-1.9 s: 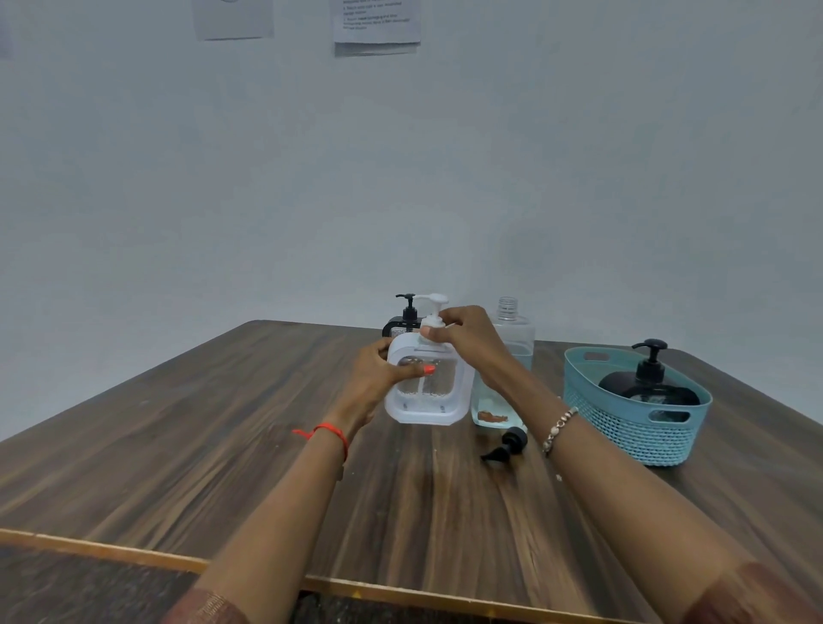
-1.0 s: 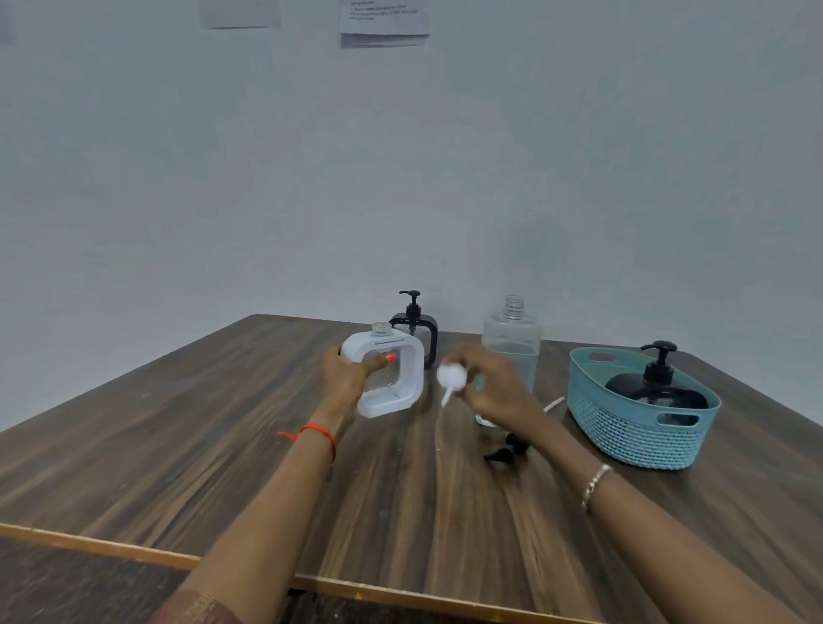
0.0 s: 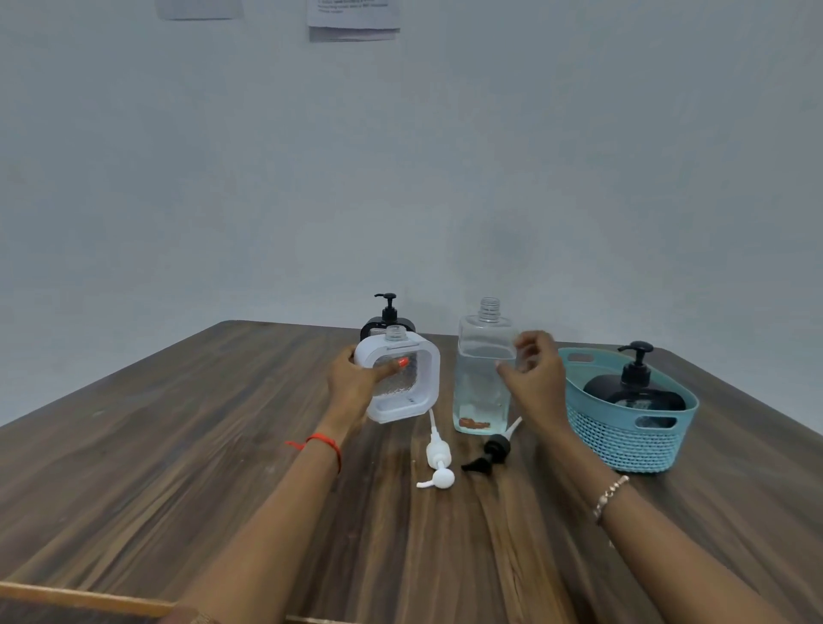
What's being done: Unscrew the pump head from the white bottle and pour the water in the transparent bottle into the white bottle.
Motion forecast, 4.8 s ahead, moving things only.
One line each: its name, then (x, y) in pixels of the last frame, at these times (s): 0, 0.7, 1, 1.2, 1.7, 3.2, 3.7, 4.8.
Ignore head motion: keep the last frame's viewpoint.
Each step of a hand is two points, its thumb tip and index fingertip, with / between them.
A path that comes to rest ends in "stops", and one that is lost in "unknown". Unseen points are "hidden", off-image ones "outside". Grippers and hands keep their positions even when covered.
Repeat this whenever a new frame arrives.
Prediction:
white square bottle: (399, 376) (404, 362) (399, 349) (403, 346) (410, 348) (411, 367) (409, 371) (404, 379)
tall transparent bottle: (484, 371) (474, 363) (476, 332) (486, 337) (506, 339) (505, 347) stops
left hand: (405, 363)/(380, 347) (403, 351)/(384, 334) (406, 344)/(379, 326) (414, 347)/(381, 320) (418, 356)/(388, 326) (419, 375)/(391, 349) (417, 376)/(386, 350) (414, 379)/(380, 356)
right hand: (496, 365)/(511, 343) (455, 352)/(483, 332) (447, 341)/(473, 299) (455, 347)/(475, 297) (479, 358)/(483, 301) (491, 356)/(477, 305) (489, 356)/(473, 305) (487, 355)/(467, 308)

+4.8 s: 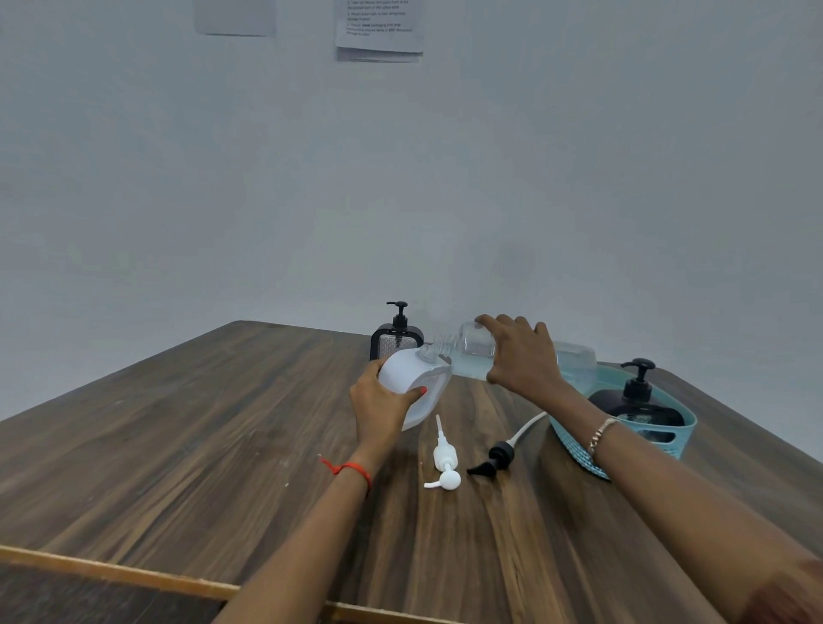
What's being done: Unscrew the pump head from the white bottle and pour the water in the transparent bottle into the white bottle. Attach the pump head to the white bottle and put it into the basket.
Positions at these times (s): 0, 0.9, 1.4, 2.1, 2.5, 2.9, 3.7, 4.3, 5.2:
white square bottle: (415, 383) (408, 390) (408, 393) (410, 392) (417, 391) (413, 392) (416, 389) (412, 388) (444, 379)
white pump head: (445, 459) (445, 459) (445, 459) (445, 459) (445, 459) (445, 459) (445, 459) (479, 280) (450, 316)
tall transparent bottle: (508, 356) (501, 357) (503, 359) (506, 365) (497, 364) (488, 364) (522, 408) stops
left hand: (426, 384)/(394, 360) (419, 389)/(387, 366) (420, 390)/(386, 368) (422, 389)/(390, 368) (428, 384)/(397, 364) (415, 385)/(395, 364) (415, 380)/(399, 360) (411, 381)/(395, 361) (437, 369)/(425, 344)
right hand: (495, 365)/(478, 319) (488, 366)/(470, 322) (490, 366)/(469, 320) (481, 384)/(482, 328) (466, 368)/(487, 325) (469, 364)/(490, 332) (462, 435)/(434, 425) (461, 299)/(463, 291) (439, 320)/(445, 332)

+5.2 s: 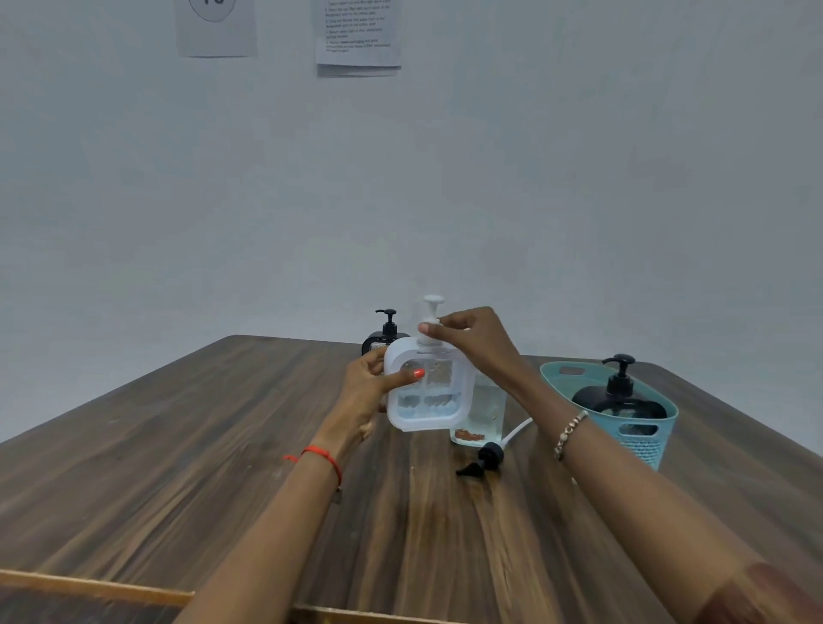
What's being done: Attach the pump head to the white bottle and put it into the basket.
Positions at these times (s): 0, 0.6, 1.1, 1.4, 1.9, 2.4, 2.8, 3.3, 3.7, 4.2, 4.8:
white square bottle: (430, 383) (435, 384) (439, 389) (443, 390) (447, 394) (463, 388) (544, 346) (598, 314) (601, 356) (595, 377) (590, 384)
white pump head: (431, 322) (434, 322) (442, 329) (444, 325) (444, 327) (466, 323) (548, 283) (603, 261) (598, 317) (598, 350) (599, 363)
left hand: (422, 373)/(410, 350) (426, 374)/(414, 351) (433, 380)/(423, 353) (435, 380)/(426, 354) (441, 385)/(430, 359) (462, 379)/(448, 354) (549, 335)/(531, 310) (600, 299)/(569, 276) (594, 344)/(583, 326) (592, 384)/(579, 384) (587, 382)/(576, 396)
right hand: (420, 325)/(428, 337) (433, 326)/(436, 317) (436, 342)/(431, 336) (428, 342)/(436, 337) (425, 338)/(447, 337) (458, 343)/(473, 331) (568, 338)/(572, 302) (620, 307)/(628, 274) (628, 349)/(625, 331) (637, 385)/(630, 396) (641, 378)/(643, 398)

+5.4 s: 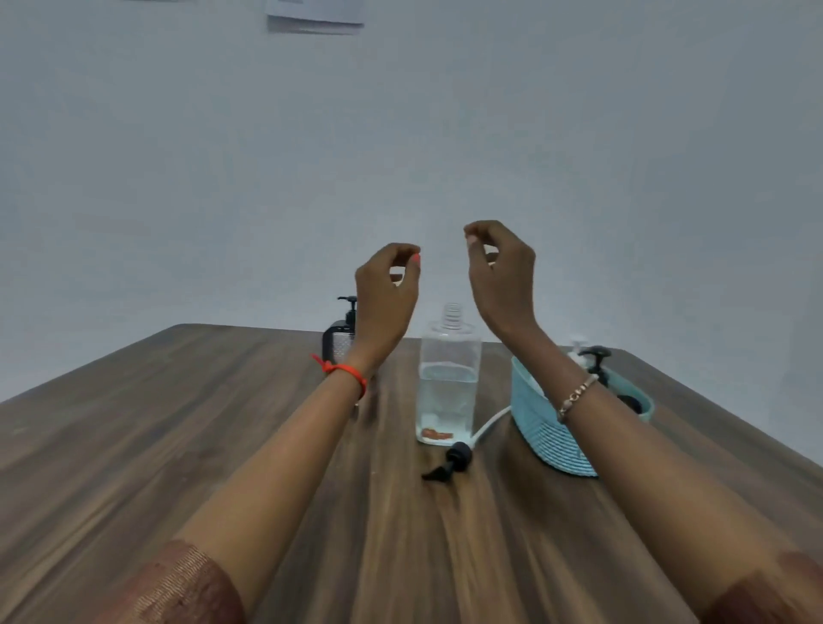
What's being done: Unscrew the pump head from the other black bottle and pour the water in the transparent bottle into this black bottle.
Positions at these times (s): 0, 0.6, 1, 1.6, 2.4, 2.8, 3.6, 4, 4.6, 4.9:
black square bottle with clear window: (339, 345) (350, 347) (353, 353) (325, 373) (346, 424) (354, 410) (355, 414) (353, 411) (335, 418) (323, 403)
black pump head: (350, 311) (349, 309) (353, 312) (327, 317) (346, 349) (359, 342) (356, 346) (363, 331) (397, 300) (386, 413)
left hand: (413, 255)/(421, 251) (341, 340)/(334, 340) (341, 347)/(335, 339) (322, 356)/(313, 347) (334, 408)/(340, 382) (348, 390)/(343, 373) (349, 393)/(341, 378) (346, 394)/(338, 380) (332, 398)/(314, 382) (317, 385)/(299, 372)
right hand: (476, 233)/(465, 228) (358, 351)/(381, 335) (365, 349)/(375, 331) (321, 350)/(352, 342) (334, 379)/(328, 364) (364, 361)/(355, 338) (357, 358)/(359, 340) (353, 349)/(355, 337) (380, 313)/(390, 292) (397, 418)/(371, 405)

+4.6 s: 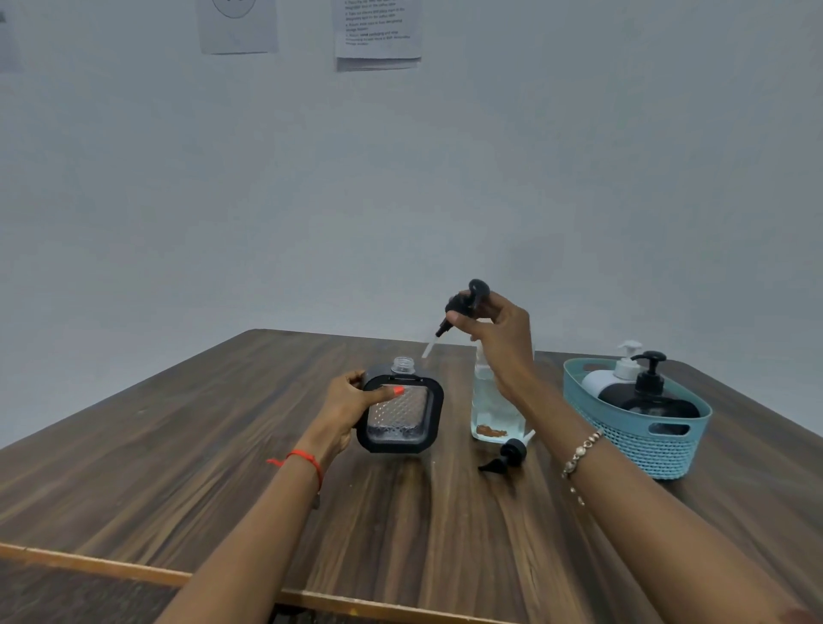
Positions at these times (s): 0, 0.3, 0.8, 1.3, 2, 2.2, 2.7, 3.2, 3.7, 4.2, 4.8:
tall transparent bottle: (496, 392) (496, 392) (496, 392) (496, 392) (499, 348) (500, 331) (519, 337) (517, 348) (515, 351) (523, 353) (532, 353)
black square bottle with clear window: (400, 412) (390, 398) (397, 393) (410, 390) (418, 377) (417, 372) (422, 370) (418, 368) (422, 374) (428, 382) (434, 386)
black pump head: (464, 304) (451, 406) (447, 461) stops
left hand: (402, 392)/(384, 378) (389, 380)/(372, 368) (395, 376)/(380, 361) (408, 374)/(394, 359) (419, 359)/(403, 346) (420, 355)/(401, 342) (435, 356)/(408, 340) (435, 357)/(400, 338) (440, 365)/(404, 343) (446, 372)/(411, 353) (451, 375)/(415, 355)
right hand: (448, 315)/(457, 297) (460, 411)/(437, 399) (459, 454)/(426, 441) (517, 363)/(537, 345) (476, 354)/(503, 324) (480, 349)/(495, 295) (505, 360)/(498, 299) (507, 372)/(497, 315) (512, 366)/(493, 316) (519, 362)/(494, 318) (525, 358)/(499, 316)

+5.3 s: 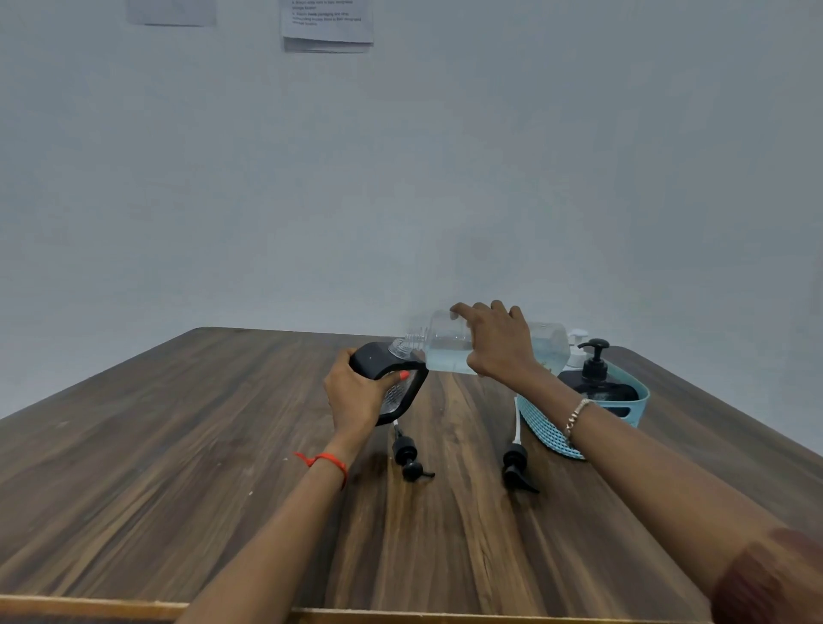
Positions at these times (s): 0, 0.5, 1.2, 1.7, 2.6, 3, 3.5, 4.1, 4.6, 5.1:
tall transparent bottle: (485, 345) (484, 344) (483, 344) (485, 344) (484, 348) (482, 348) (468, 350) (457, 377) (457, 369) (457, 369)
black square bottle with clear window: (388, 382) (387, 383) (386, 386) (388, 387) (387, 392) (387, 393) (377, 387) (369, 390) (362, 379) (354, 384)
black pump head: (408, 455) (408, 455) (408, 455) (408, 455) (408, 455) (408, 455) (408, 455) (408, 455) (408, 455) (404, 408)
left hand: (406, 371)/(369, 353) (405, 371)/(368, 352) (404, 373)/(367, 354) (406, 375)/(369, 359) (405, 378)/(366, 361) (404, 377)/(366, 364) (391, 370)/(358, 360) (379, 375)/(350, 363) (370, 361)/(343, 353) (362, 368)/(335, 358)
right hand: (480, 349)/(453, 309) (480, 349)/(451, 308) (479, 348)/(449, 307) (481, 349)/(450, 309) (479, 355)/(449, 313) (469, 372)/(450, 315) (449, 362)/(464, 314) (443, 388)/(460, 352) (449, 383)/(416, 363) (400, 420)/(386, 406)

